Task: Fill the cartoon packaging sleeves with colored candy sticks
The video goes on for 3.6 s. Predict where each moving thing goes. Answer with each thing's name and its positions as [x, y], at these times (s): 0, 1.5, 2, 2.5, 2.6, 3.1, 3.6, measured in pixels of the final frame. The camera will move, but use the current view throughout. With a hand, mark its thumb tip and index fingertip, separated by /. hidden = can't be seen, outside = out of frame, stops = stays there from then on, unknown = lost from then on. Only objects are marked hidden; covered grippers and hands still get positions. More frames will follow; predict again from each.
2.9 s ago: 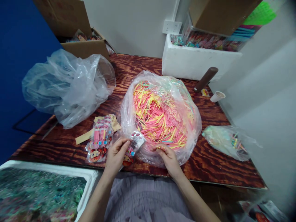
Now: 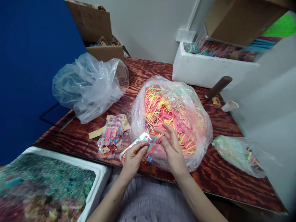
clear cartoon packaging sleeve: [149, 150] [113, 140] [114, 140] [115, 139] [115, 139] [111, 142] [111, 142]
left hand: [147, 147]/[149, 143] [109, 129]/[106, 124] [113, 131]/[112, 126] unknown
right hand: [162, 136]/[162, 126] [192, 141]/[186, 139] [190, 138]/[185, 135] [188, 138]/[184, 136] [187, 138]/[183, 137] [182, 141]/[182, 145] [180, 157]/[174, 153]

